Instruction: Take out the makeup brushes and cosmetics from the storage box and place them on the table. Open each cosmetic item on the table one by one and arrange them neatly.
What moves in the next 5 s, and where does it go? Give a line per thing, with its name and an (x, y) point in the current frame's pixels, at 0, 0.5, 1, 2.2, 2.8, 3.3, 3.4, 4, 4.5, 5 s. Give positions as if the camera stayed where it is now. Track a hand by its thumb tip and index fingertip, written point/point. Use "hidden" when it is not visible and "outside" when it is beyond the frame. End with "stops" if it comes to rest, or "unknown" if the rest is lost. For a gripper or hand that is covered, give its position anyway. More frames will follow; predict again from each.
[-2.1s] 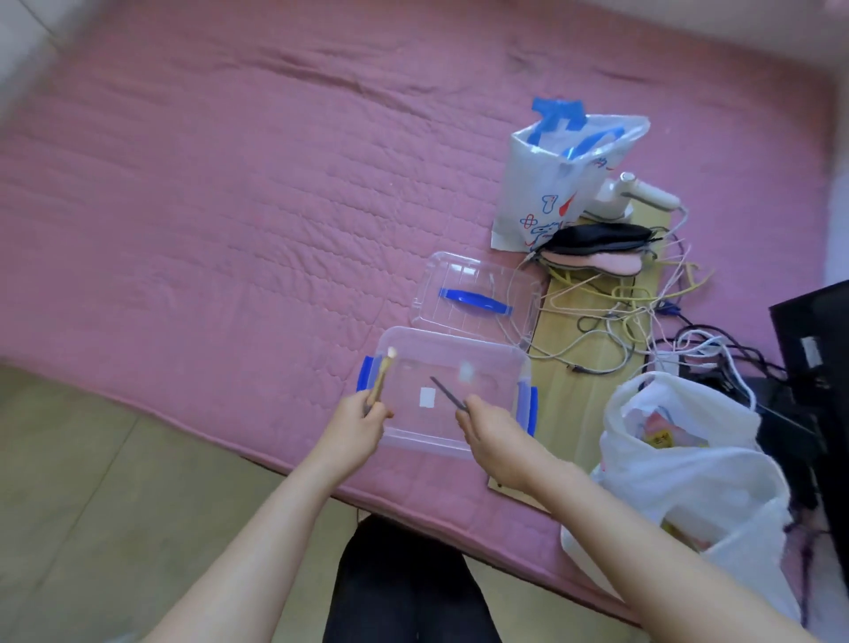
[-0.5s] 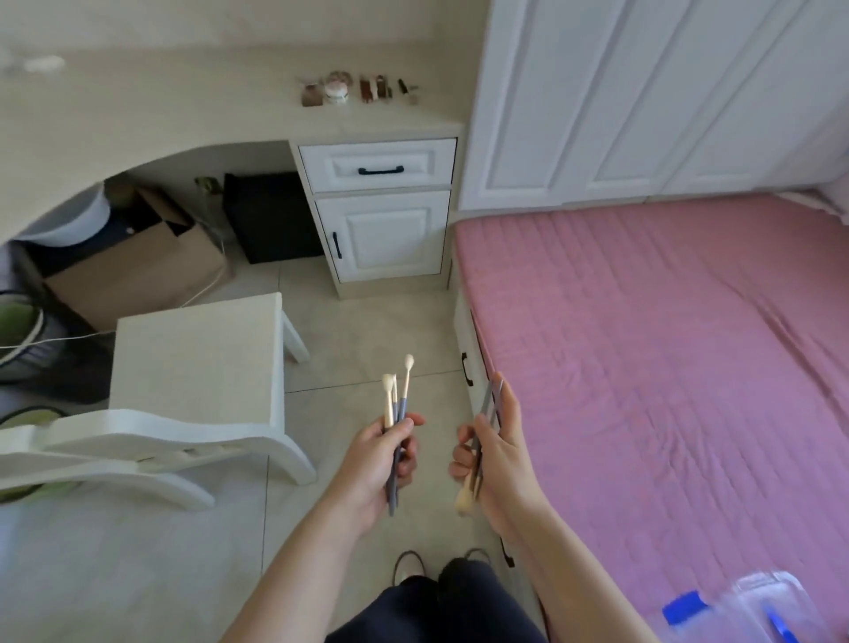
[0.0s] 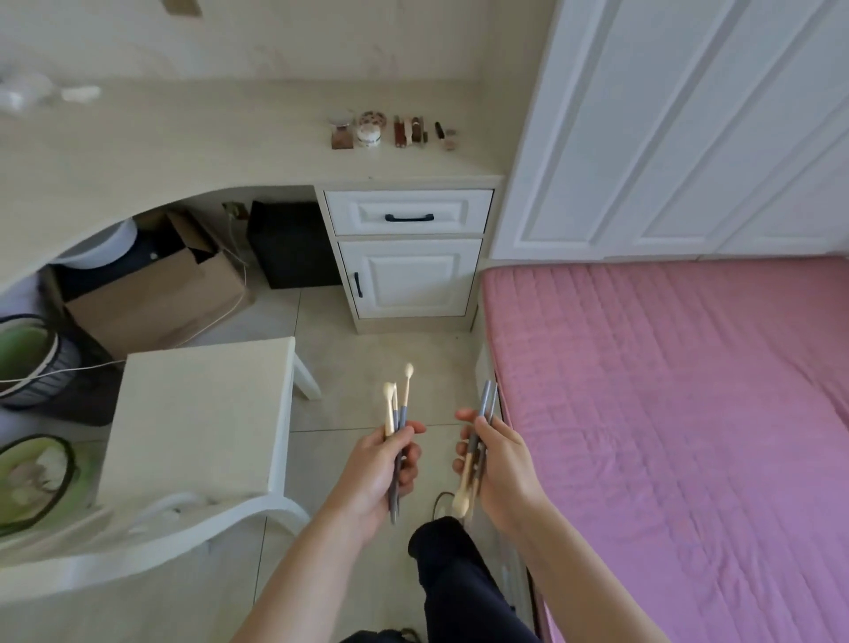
bunch of grey-handled makeup brushes: (397, 437) (404, 309) (365, 203) (449, 119) (464, 127) (464, 134) stops
bunch of grey-handled makeup brushes: (475, 448) (470, 295) (426, 189) (485, 114) (485, 137) (472, 140) (474, 141) (473, 133) stops
left hand: (412, 432)/(425, 433) (418, 297)/(430, 301) (375, 192)/(385, 197) (449, 110)/(454, 116) (462, 128)/(467, 118) (463, 127)/(468, 131) (463, 130)/(468, 134) (456, 127)/(461, 117) (419, 102)/(420, 106) (367, 107)/(369, 106)
right hand: (475, 421)/(452, 419) (473, 274)/(455, 286) (433, 178)/(418, 177) (483, 105)/(478, 101) (481, 135)/(478, 135) (483, 134)/(485, 133) (480, 136)/(484, 136) (483, 125)/(481, 134) (455, 111)/(455, 111) (398, 110)/(396, 101)

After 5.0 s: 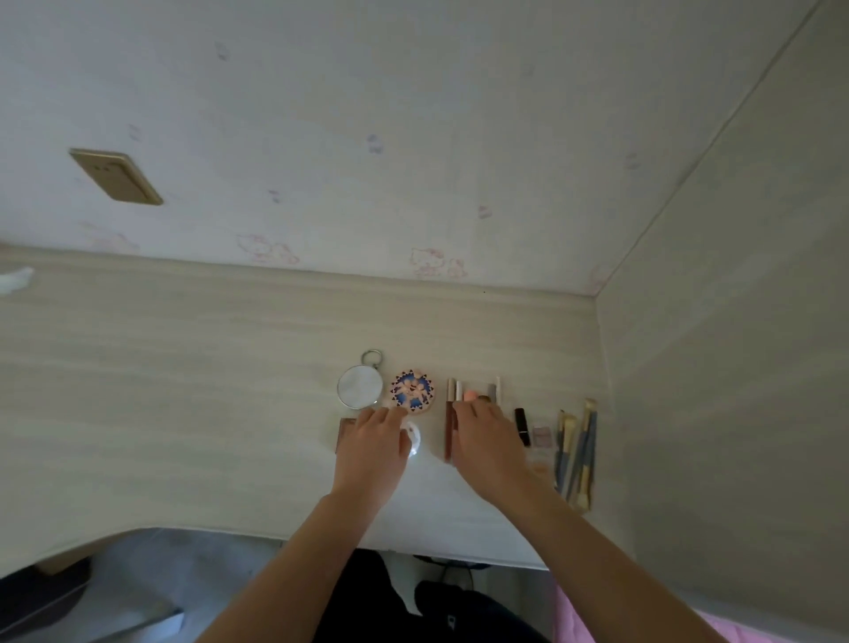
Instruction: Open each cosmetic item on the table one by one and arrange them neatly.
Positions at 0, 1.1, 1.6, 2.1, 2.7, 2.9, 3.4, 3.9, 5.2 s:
white and silver compact with ring: (359, 387) (359, 383) (351, 387) (315, 376) (180, 371) (124, 373) (106, 370) (163, 356) (121, 431)
left hand: (401, 427)/(405, 411) (352, 392)/(354, 376) (345, 385)/(338, 374) (305, 372)/(310, 375) (181, 366)/(203, 351) (131, 369)/(152, 356) (113, 362)/(136, 348) (164, 387)/(179, 343) (134, 457)/(136, 404)
right hand: (457, 431)/(456, 400) (353, 400)/(391, 379) (366, 405)/(383, 374) (323, 361)/(328, 349) (191, 360)/(189, 333) (117, 377)/(138, 344) (91, 387)/(111, 347) (153, 369)/(163, 339) (116, 452)/(116, 416)

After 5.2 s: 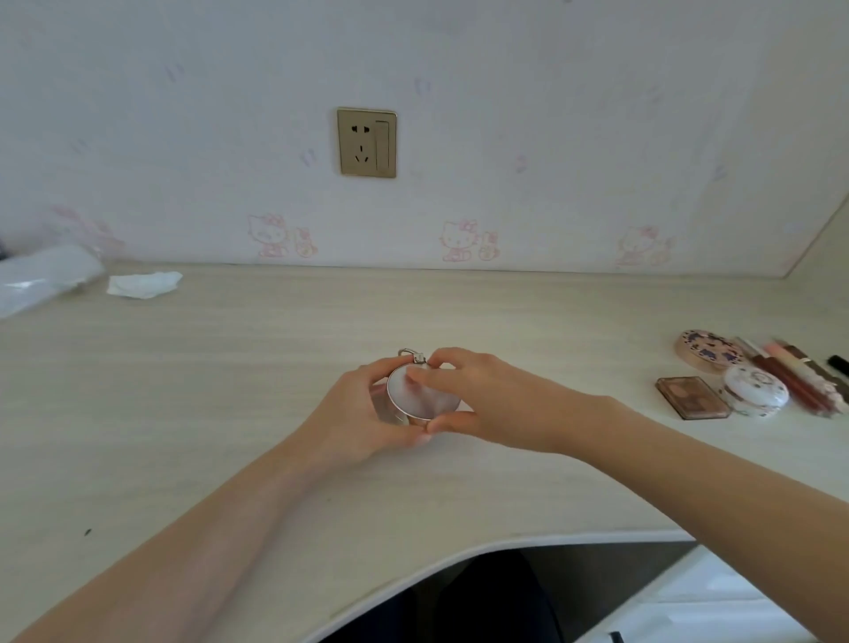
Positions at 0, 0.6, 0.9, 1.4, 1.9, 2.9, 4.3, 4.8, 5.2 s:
white and silver compact with ring: (422, 394) (413, 388) (412, 391) (416, 395) (420, 416) (421, 413) (412, 392) (395, 334) (386, 309)
left hand: (432, 440)/(424, 363) (426, 436)/(415, 363) (430, 437)/(421, 365) (426, 442)/(427, 361) (431, 466)/(411, 351) (404, 451)/(409, 436) (401, 419)/(397, 381) (384, 350)/(379, 330) (376, 322)/(372, 307)
right hand: (423, 422)/(405, 377) (419, 409)/(403, 375) (427, 402)/(413, 380) (428, 386)/(400, 382) (430, 393)/(401, 387) (427, 370)/(407, 374) (423, 412)/(443, 342) (398, 353)/(423, 296) (388, 325)/(412, 275)

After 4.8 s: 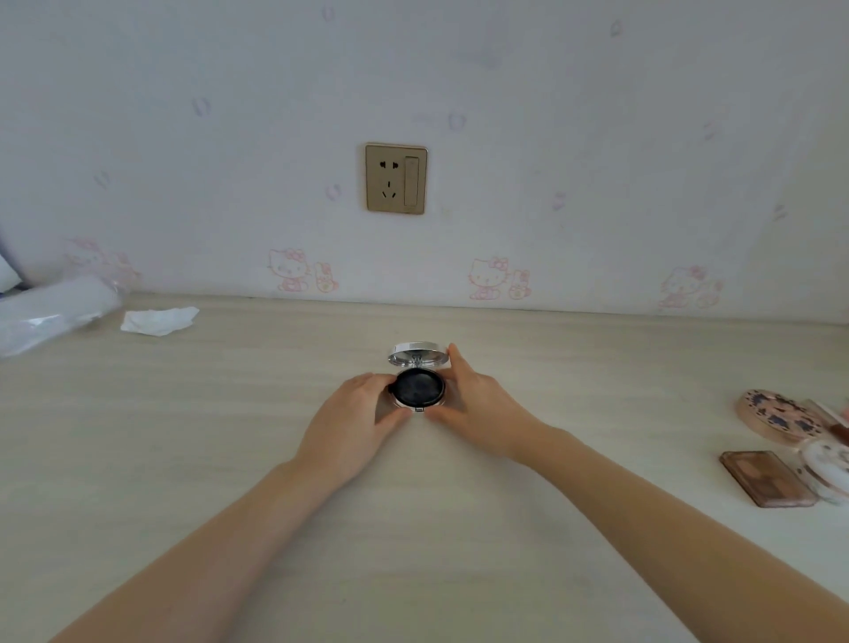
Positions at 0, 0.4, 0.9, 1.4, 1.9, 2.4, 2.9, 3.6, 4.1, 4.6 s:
white and silver compact with ring: (419, 384) (409, 354) (402, 338) stops
pink compact with blue pattern: (780, 415) (780, 415) (780, 415) (780, 415) (780, 415) (780, 415) (770, 409) (730, 354) (614, 380) (533, 426)
left hand: (408, 404)/(403, 380) (399, 370)/(395, 351) (393, 354)/(387, 337) (399, 377)/(393, 345) (599, 430)/(596, 404) (735, 417)/(718, 390) (765, 427)/(734, 384) (707, 354)/(717, 348) (614, 400)/(595, 366) (531, 469)/(506, 406)
right hand: (423, 406)/(450, 342) (412, 371)/(438, 316) (405, 355)/(432, 304) (476, 385)/(478, 339) (671, 449)/(658, 409) (807, 405)/(809, 403) (792, 401)/(808, 418) (747, 363)/(745, 367) (637, 390)/(630, 365) (522, 457)/(519, 392)

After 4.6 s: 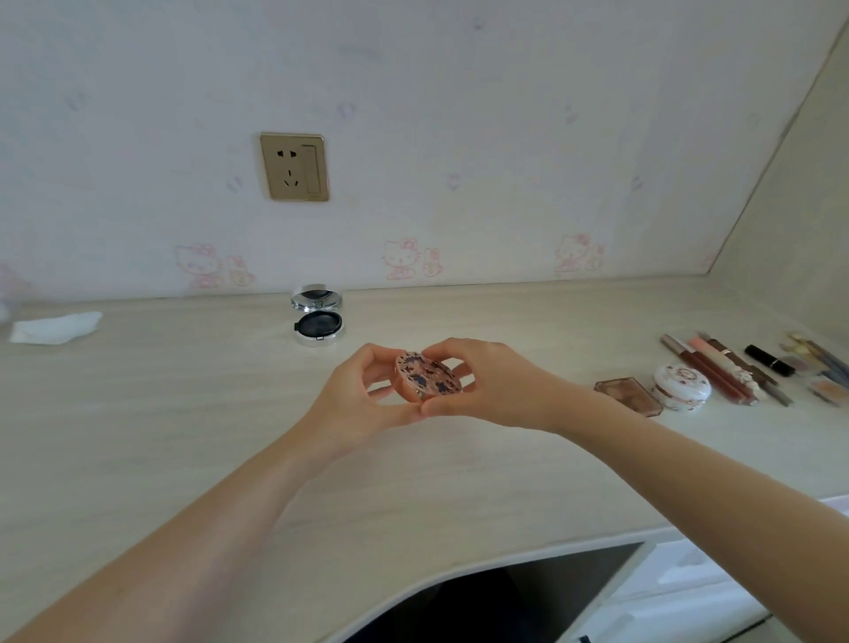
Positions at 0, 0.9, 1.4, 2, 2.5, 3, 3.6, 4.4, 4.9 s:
pink compact with blue pattern: (427, 378) (413, 399) (403, 403) (404, 409) (398, 414) (399, 412) (399, 412) (384, 333) (377, 321)
left hand: (429, 415)/(408, 365) (411, 448)/(396, 380) (406, 447)/(376, 349) (412, 448)/(374, 376) (411, 441)/(397, 405) (410, 439)/(393, 406) (390, 441)/(384, 406) (376, 344)/(371, 344) (355, 367)/(355, 358)
right hand: (416, 404)/(417, 352) (400, 437)/(402, 382) (407, 385)/(391, 382) (399, 358)/(406, 371) (403, 364)/(388, 365) (410, 363)/(390, 368) (405, 431)/(412, 395) (391, 351)/(388, 336) (384, 337)/(383, 320)

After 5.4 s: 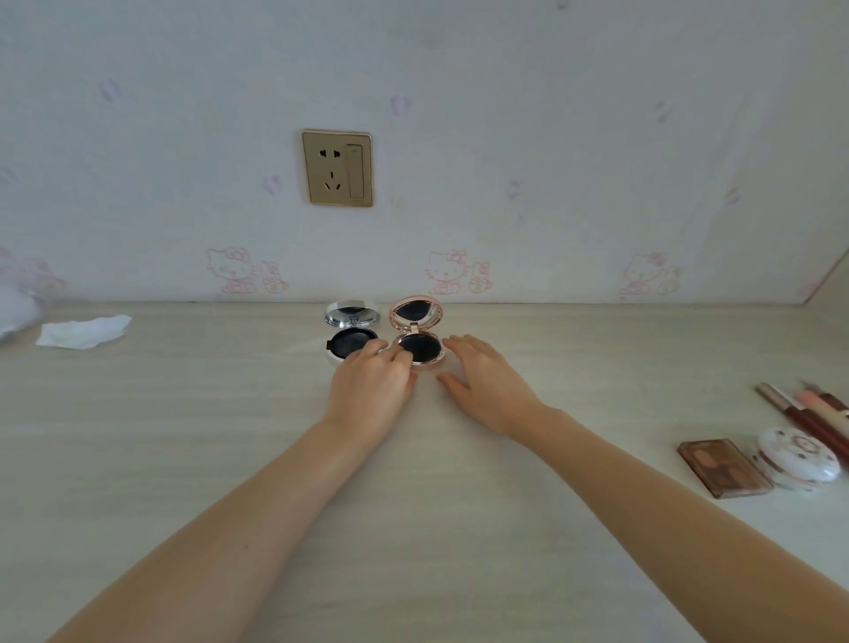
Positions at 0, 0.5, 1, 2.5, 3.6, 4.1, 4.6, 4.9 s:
white floral round compact: (797, 457) (797, 457) (805, 465) (736, 406) (455, 447) (446, 456) (443, 448) (448, 462)
left hand: (406, 377)/(400, 368) (565, 426)/(561, 409) (748, 478)/(732, 433) (746, 417)/(727, 385) (472, 490)/(456, 420) (450, 502)/(449, 428) (449, 490)/(435, 426) (455, 503)/(435, 439)
right hand: (442, 371)/(443, 335) (618, 424)/(608, 389) (818, 483)/(791, 430) (770, 406)/(744, 379) (441, 481)/(447, 407) (444, 478)/(441, 441) (450, 418)/(429, 399) (452, 419)/(433, 397)

